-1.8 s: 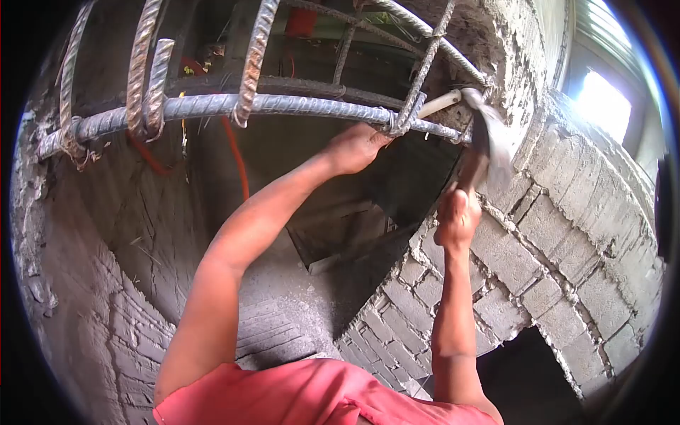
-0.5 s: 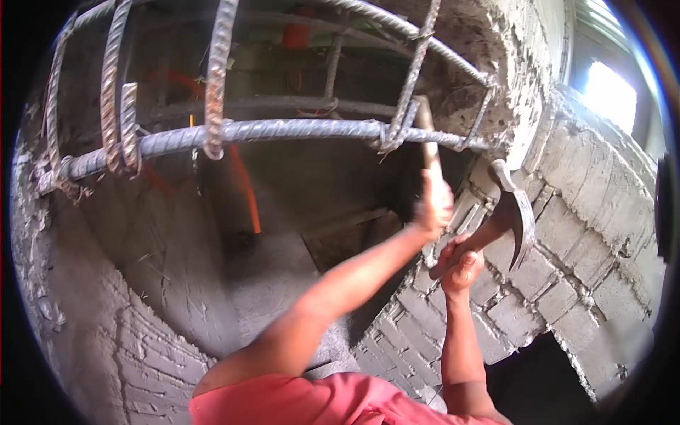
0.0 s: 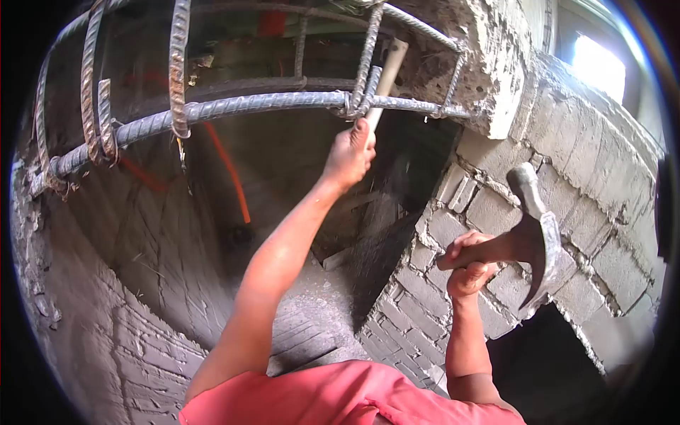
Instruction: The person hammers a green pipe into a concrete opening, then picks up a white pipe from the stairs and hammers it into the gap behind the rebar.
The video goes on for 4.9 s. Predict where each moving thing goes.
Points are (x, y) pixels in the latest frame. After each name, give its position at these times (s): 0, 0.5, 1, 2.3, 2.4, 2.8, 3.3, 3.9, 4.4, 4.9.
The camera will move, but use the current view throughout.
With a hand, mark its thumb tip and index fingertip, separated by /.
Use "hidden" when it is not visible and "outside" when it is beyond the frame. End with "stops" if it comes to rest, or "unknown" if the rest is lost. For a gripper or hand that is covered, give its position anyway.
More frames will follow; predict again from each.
claw hammer with wooden handle: (508, 246) (491, 222) (515, 154) (566, 241) (522, 212) (569, 286) (564, 299) (525, 203) (540, 247) (550, 256)
short white pipe: (382, 90) (386, 85) (392, 80) (386, 77) stops
left hand: (361, 116)/(368, 145) (367, 106)/(359, 133) (367, 105)/(365, 92) (349, 107)/(352, 105) (349, 104)/(354, 96) (342, 101)/(349, 94) (343, 99)/(347, 95) (353, 101)/(337, 110) (347, 104)/(344, 103) (351, 110)/(348, 111)
right hand: (479, 275)/(467, 239) (471, 252)/(451, 227) (473, 170)/(459, 156) (524, 230)/(499, 189) (448, 161)/(463, 151) (553, 303)/(547, 184) (539, 310)/(534, 206) (456, 179)/(462, 156) (499, 231)/(487, 161) (531, 304)/(527, 191)

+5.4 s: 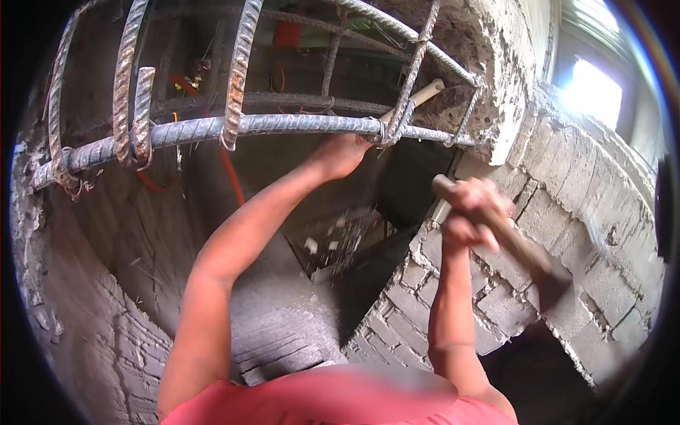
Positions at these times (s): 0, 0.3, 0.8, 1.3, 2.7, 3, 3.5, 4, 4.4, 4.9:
claw hammer with wooden handle: (521, 244) (485, 159) (465, 175) (473, 294) (475, 297) (508, 294) (458, 149) (487, 169) (487, 169) (456, 129)
short white pipe: (408, 105) (412, 104) (415, 106) (420, 119) (417, 119) (412, 117) (413, 106) (412, 103) (414, 101) (409, 105)
left hand: (380, 135)/(378, 130) (382, 138)/(377, 138) (398, 141)/(394, 137) (407, 142)/(404, 165) (400, 142)/(382, 149) (396, 141)/(378, 146) (391, 133)/(387, 132) (388, 135)/(387, 134) (391, 139)/(384, 147) (391, 135)/(386, 145)
right hand: (492, 228)/(471, 193) (465, 180)/(450, 186) (445, 211)/(437, 219) (455, 314)/(432, 295) (462, 315)/(436, 296) (486, 309)/(463, 275) (448, 177)/(441, 188) (466, 201)/(449, 193) (465, 196)/(449, 189) (448, 159)/(452, 151)

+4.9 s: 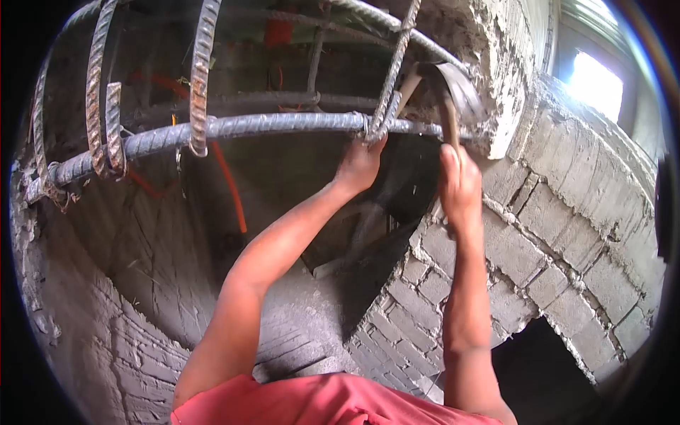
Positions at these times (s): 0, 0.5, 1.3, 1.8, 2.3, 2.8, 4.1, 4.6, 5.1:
claw hammer with wooden handle: (449, 122) (466, 262) (531, 228) (450, 141) (490, 289) (489, 207) (460, 142) (504, 282) (512, 257)
short white pipe: (402, 98) (389, 132) (412, 115) (404, 115) (400, 115) (412, 100) (408, 97) (413, 110) (415, 96)
left hand: (383, 130)/(379, 140) (383, 155)/(371, 150) (403, 145)/(386, 155) (402, 141)/(389, 154) (383, 141)/(378, 141) (390, 134)/(388, 134) (391, 135)/(385, 140) (390, 135)/(387, 135) (389, 135)/(387, 130)
right hand: (441, 154)/(447, 145) (452, 292)/(436, 288) (489, 219)/(472, 207) (446, 159)/(442, 181) (463, 291)/(450, 259) (452, 203)/(449, 192) (451, 157)/(452, 177) (473, 259)/(465, 242) (483, 235)/(478, 223)

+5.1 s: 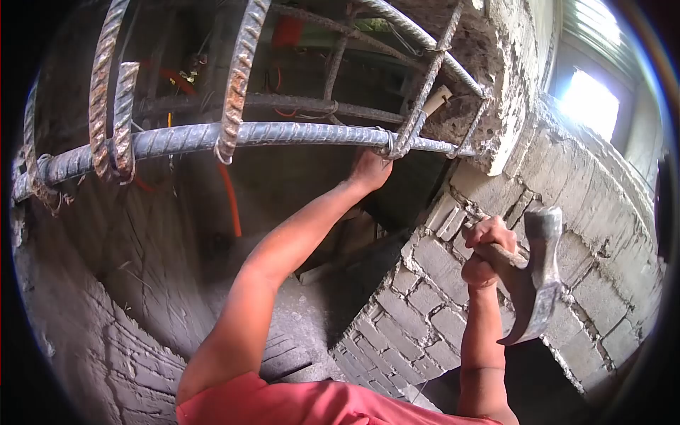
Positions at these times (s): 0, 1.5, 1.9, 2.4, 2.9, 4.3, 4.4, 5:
claw hammer with wooden handle: (515, 274) (525, 239) (525, 249) (423, 348) (478, 325) (470, 305) (471, 294) (465, 296)
short white pipe: (425, 112) (416, 105) (419, 123) (377, 195) (489, 219) (378, 164) (387, 143) (404, 136)
left hand: (396, 148)/(395, 143) (395, 141)/(391, 133) (389, 149)/(378, 155) (362, 220)/(358, 235) (469, 237)/(455, 244) (362, 192)/(359, 199) (374, 171)/(370, 181) (387, 158)/(376, 160)
right hand: (490, 254)/(482, 240) (498, 226)/(480, 207) (528, 243)/(501, 243) (407, 358)/(401, 344) (471, 335)/(458, 326) (463, 317)/(447, 303) (462, 311)/(446, 293) (452, 280)/(435, 268)

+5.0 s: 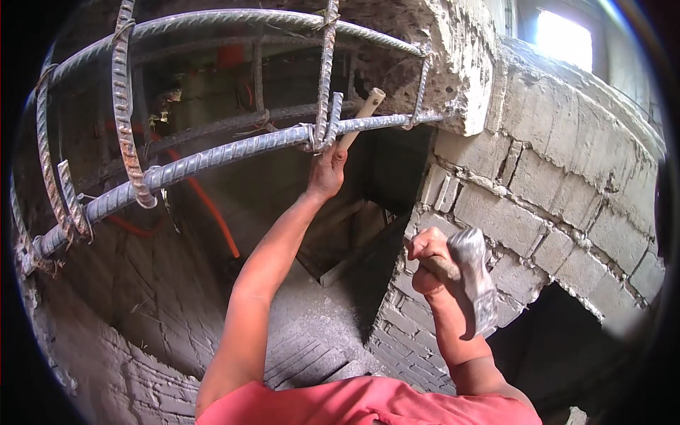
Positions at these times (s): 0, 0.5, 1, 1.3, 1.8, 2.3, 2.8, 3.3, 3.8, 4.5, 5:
claw hammer with wooden handle: (457, 272) (405, 159) (408, 140) (421, 141) (471, 238) (418, 152) (430, 135) (428, 137) (495, 193) (482, 243) (500, 261)
short white pipe: (359, 120) (362, 113) (359, 107) (363, 102) (357, 131) (360, 115) (368, 101) (359, 90) (349, 101) (358, 115) (361, 109)
left hand: (346, 147)/(339, 151) (345, 146)/(338, 152) (342, 143)/(340, 145) (342, 137)/(344, 135) (345, 154)/(338, 155) (346, 148)/(339, 161) (352, 135)/(348, 148) (344, 127)/(344, 133) (335, 138)/(335, 155) (337, 146)/(334, 161) (336, 142)/(336, 149)
right hand: (438, 258)/(419, 248) (395, 176)/(396, 183) (396, 168)/(408, 169) (402, 163)/(411, 171) (443, 252)/(438, 229) (412, 178)/(412, 181) (420, 150)/(419, 162) (413, 171)/(412, 170) (472, 211)/(453, 199) (430, 251)/(432, 227) (450, 210)/(436, 214)

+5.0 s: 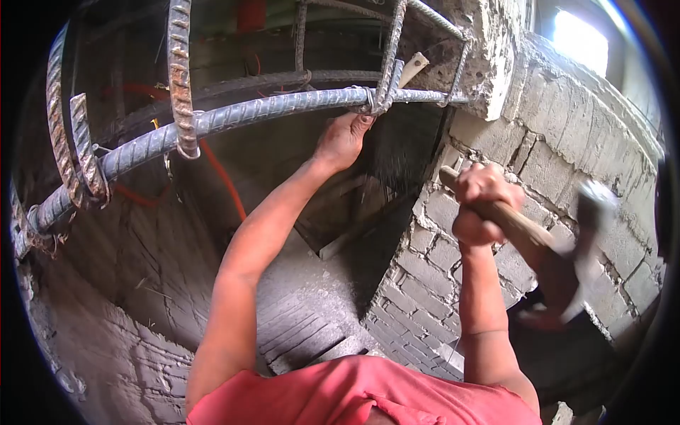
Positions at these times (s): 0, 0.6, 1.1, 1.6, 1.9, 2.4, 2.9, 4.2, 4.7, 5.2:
claw hammer with wooden handle: (531, 239) (450, 113) (491, 115) (540, 199) (478, 124) (543, 205) (478, 120) (507, 205) (491, 117) (470, 93)
short white pipe: (396, 82) (390, 86) (397, 78) (398, 79) (398, 78) (399, 78) (397, 78) (385, 64) (394, 67) (397, 71)
left hand: (371, 112)/(366, 119) (365, 112)/(359, 109) (372, 110)/(369, 109) (371, 109)/(370, 104) (370, 109)/(366, 106) (368, 109)/(362, 110) (368, 108)/(364, 106) (362, 97)/(350, 129) (373, 99)/(371, 114) (375, 102)/(372, 100)
right hand: (491, 188)/(474, 190) (447, 136)/(454, 144) (470, 143)/(469, 146) (495, 149)/(472, 156) (465, 147)/(462, 147) (496, 156)/(479, 162) (476, 136)/(475, 150) (491, 231)/(471, 213) (471, 143)/(472, 136) (469, 129)/(475, 108)

